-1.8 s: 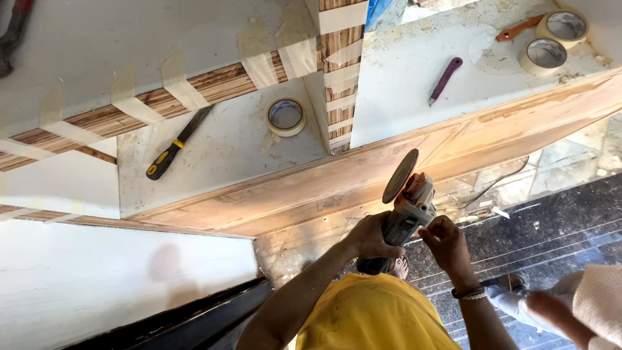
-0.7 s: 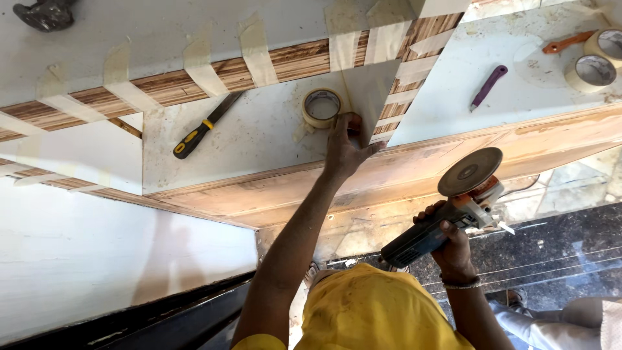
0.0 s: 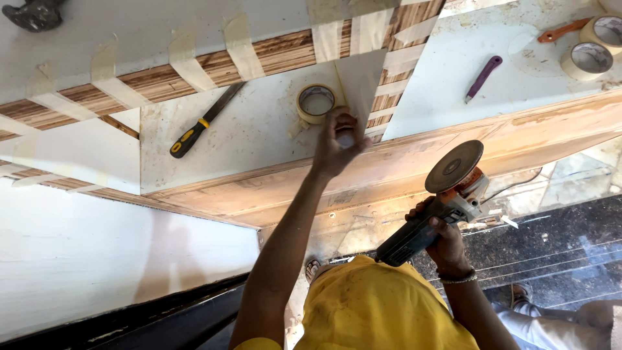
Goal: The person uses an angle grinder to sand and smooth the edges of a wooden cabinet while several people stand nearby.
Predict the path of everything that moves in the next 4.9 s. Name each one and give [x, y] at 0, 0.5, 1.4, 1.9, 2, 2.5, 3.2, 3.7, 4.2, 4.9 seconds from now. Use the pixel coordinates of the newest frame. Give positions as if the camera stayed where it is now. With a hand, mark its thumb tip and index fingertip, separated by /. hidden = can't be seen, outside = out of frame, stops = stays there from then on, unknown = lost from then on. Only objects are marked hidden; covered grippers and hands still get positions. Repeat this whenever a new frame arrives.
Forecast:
angle grinder with orange sanding disc: [442, 208] [446, 209] [476, 230] [492, 233] [494, 232] [496, 230] [461, 193] [417, 200] [403, 194] [415, 196]
small scrap of masking tape: hidden [352, 135] [378, 147] [364, 143] [366, 143] hidden hidden hidden hidden hidden
left hand: [369, 142]/[349, 113] [352, 126]/[349, 122] [430, 156]/[419, 162] [350, 142]/[366, 141] [364, 144]/[370, 144] [492, 200]/[495, 195] [346, 140]/[339, 120] [365, 127]/[344, 102] [331, 113]/[328, 103] [326, 124]/[328, 129]
right hand: [432, 221]/[426, 201] [434, 222]/[428, 204] [464, 236]/[457, 220] [481, 242]/[474, 226] [482, 242]/[476, 226] [486, 234]/[478, 220] [449, 204]/[443, 186] [413, 214]/[405, 196] [395, 205]/[388, 189] [409, 205]/[401, 190]

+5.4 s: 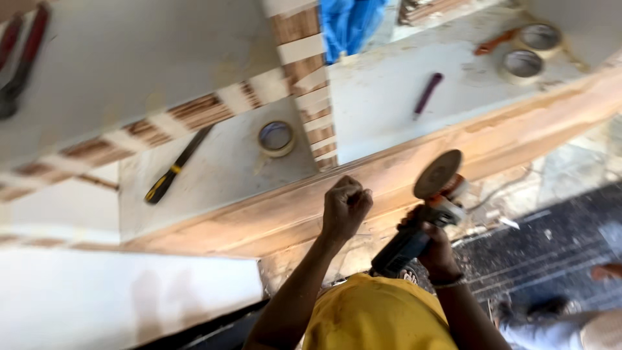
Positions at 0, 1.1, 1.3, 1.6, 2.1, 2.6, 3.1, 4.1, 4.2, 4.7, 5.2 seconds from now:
angle grinder with orange sanding disc: [428, 216] [400, 225] [401, 224] [398, 221] [396, 217] [394, 214] [401, 210] [458, 214] [454, 212] [414, 211] [346, 237]
strip of masking tape: [326, 156] [326, 156] [326, 156] [323, 144] [318, 145] [311, 149] [319, 159] [397, 174] hidden hidden hidden
left hand: [368, 190]/[361, 203] [328, 151]/[310, 135] [327, 153]/[307, 130] [330, 153]/[313, 140] [326, 153]/[309, 132] [311, 137]/[308, 129] [330, 175]/[327, 176] [389, 193]/[386, 209] [381, 214]/[375, 220] [428, 263]/[411, 239] [385, 269]/[372, 254]
right hand: [422, 225]/[414, 208] [395, 237]/[391, 222] [395, 236]/[391, 221] [392, 234]/[388, 219] [390, 230]/[386, 214] [388, 227]/[383, 211] [397, 225]/[391, 210] [454, 229]/[442, 214] [452, 229]/[439, 213] [416, 239]/[400, 218] [357, 140]/[346, 139]

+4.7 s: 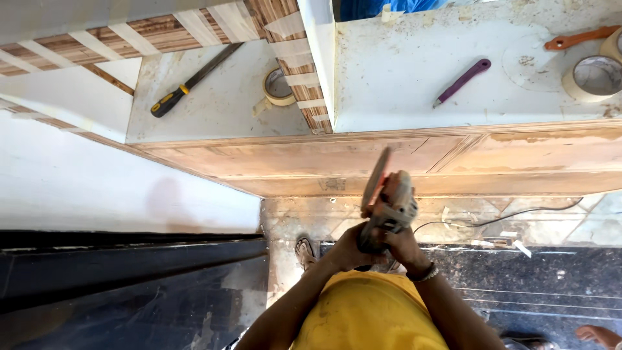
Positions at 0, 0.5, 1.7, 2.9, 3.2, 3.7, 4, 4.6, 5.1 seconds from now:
angle grinder with orange sanding disc: [387, 208] [313, 210] [326, 205] [355, 208] [392, 210] [446, 233] [390, 237] [364, 229] [397, 223]
left hand: [381, 262]/[378, 234] [337, 252]/[332, 234] [338, 252]/[334, 231] [354, 257]/[353, 226] [385, 259]/[384, 226] [328, 222]/[337, 224] [325, 201]/[335, 183] [343, 174]/[371, 175] [371, 265]/[381, 219]
right hand: [373, 235]/[369, 210] [343, 117]/[335, 112] [333, 100]/[331, 97] [379, 231]/[380, 235] [402, 241]/[384, 211] [435, 250]/[435, 225] [378, 251]/[383, 226] [360, 250]/[365, 216] [381, 236]/[396, 215]

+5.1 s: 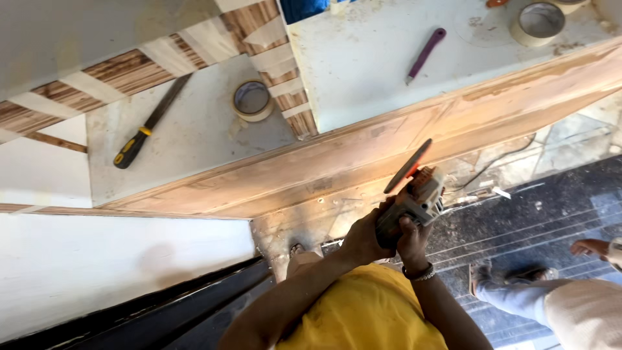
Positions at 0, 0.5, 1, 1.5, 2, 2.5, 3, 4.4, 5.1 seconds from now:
angle grinder with orange sanding disc: [410, 200] [341, 179] [319, 167] [312, 173] [318, 162] [306, 174] [317, 162] [311, 178] [313, 172]
left hand: [399, 249]/[392, 202] [338, 232]/[336, 192] [334, 213]/[324, 184] [334, 218]/[327, 193] [337, 207]/[331, 182] [332, 214]/[326, 192] [340, 205]/[335, 187] [326, 219]/[324, 195] [324, 217]/[322, 195]
right hand: [402, 218]/[407, 193] [317, 204]/[335, 175] [299, 192]/[307, 171] [297, 199]/[309, 179] [297, 188]/[310, 166] [293, 201]/[305, 179] [297, 189]/[310, 167] [282, 199]/[298, 180] [287, 193]/[302, 176]

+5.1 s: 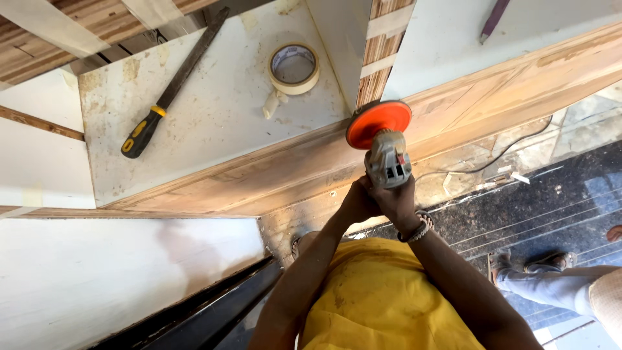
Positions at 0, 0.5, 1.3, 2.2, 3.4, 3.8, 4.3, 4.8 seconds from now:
angle grinder with orange sanding disc: [386, 156] [377, 150] [377, 152] [373, 159] [376, 150] [365, 151] [369, 145] [376, 151]
left hand: [394, 207]/[389, 181] [387, 198]/[381, 170] [385, 202]/[380, 171] [374, 209]/[370, 180] [378, 200]/[370, 161] [373, 202]/[365, 168] [376, 196]/[368, 159] [379, 201]/[373, 162]
right hand: [363, 179]/[377, 160] [355, 177]/[370, 155] [354, 175]/[367, 155] [351, 178]/[360, 164] [349, 176]/[365, 149] [342, 179]/[356, 153] [346, 172]/[360, 146] [351, 175]/[366, 150]

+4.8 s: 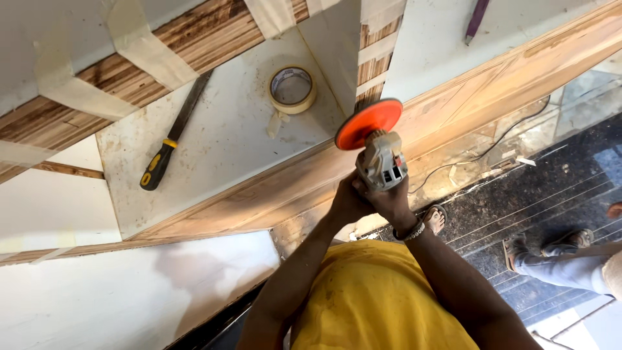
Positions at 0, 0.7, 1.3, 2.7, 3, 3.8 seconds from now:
angle grinder with orange sanding disc: [379, 157] [378, 151] [380, 161] [473, 180] [484, 173] [482, 182]
left hand: [387, 206]/[377, 168] [382, 200]/[373, 165] [382, 206]/[374, 170] [366, 125]/[353, 123] [371, 108]/[355, 108] [375, 99]/[361, 93]
right hand: [357, 183]/[369, 158] [353, 179]/[367, 152] [358, 182]/[369, 161] [454, 192]/[463, 171] [466, 188]/[470, 168] [471, 196]/[472, 181]

